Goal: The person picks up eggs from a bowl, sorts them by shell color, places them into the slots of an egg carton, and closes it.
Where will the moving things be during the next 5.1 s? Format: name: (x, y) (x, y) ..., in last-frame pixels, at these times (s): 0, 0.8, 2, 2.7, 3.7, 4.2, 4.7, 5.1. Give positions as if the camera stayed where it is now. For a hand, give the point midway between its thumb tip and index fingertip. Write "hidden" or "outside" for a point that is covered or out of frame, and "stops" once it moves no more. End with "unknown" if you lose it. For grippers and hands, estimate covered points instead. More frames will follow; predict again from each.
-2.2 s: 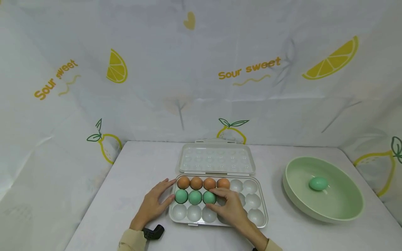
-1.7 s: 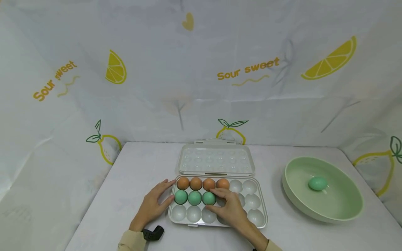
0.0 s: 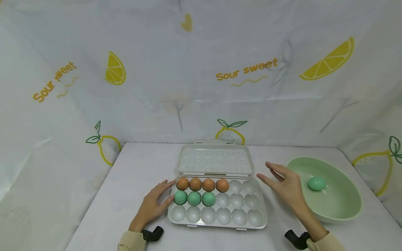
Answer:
green egg: (317, 184) (317, 184) (318, 183) (316, 181) (292, 174) (270, 176) (243, 184) (226, 195)
right hand: (267, 171) (308, 173) (322, 184) (319, 182) (295, 173) (273, 177) (245, 185) (227, 196)

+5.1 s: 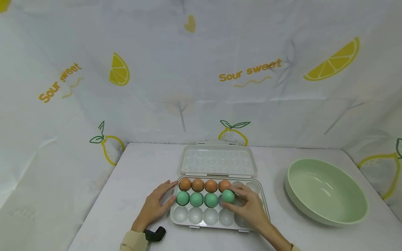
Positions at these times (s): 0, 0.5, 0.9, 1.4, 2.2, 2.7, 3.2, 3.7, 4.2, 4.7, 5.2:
white plastic egg carton with hinged lid: (219, 188) (219, 188) (219, 188) (219, 188) (219, 188) (219, 188) (219, 188) (219, 186) (219, 185) (220, 190) (220, 198)
left hand: (180, 191) (181, 191) (181, 192) (181, 192) (181, 191) (178, 181) (183, 177) (183, 174) (182, 175) (181, 177) (179, 178)
right hand: (230, 197) (228, 200) (228, 201) (257, 175) (265, 179) (265, 176) (264, 177) (264, 176) (269, 169) (269, 170) (272, 181)

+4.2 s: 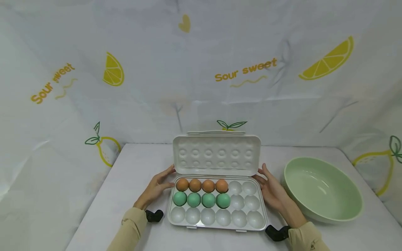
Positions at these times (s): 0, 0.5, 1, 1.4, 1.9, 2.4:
white plastic egg carton with hinged lid: (217, 185) (217, 190) (218, 198) (217, 202) (217, 203) (216, 199)
left hand: (179, 175) (178, 177) (176, 179) (181, 197) (192, 213) (196, 214)
right hand: (266, 168) (265, 169) (268, 180) (262, 204) (252, 216) (246, 217)

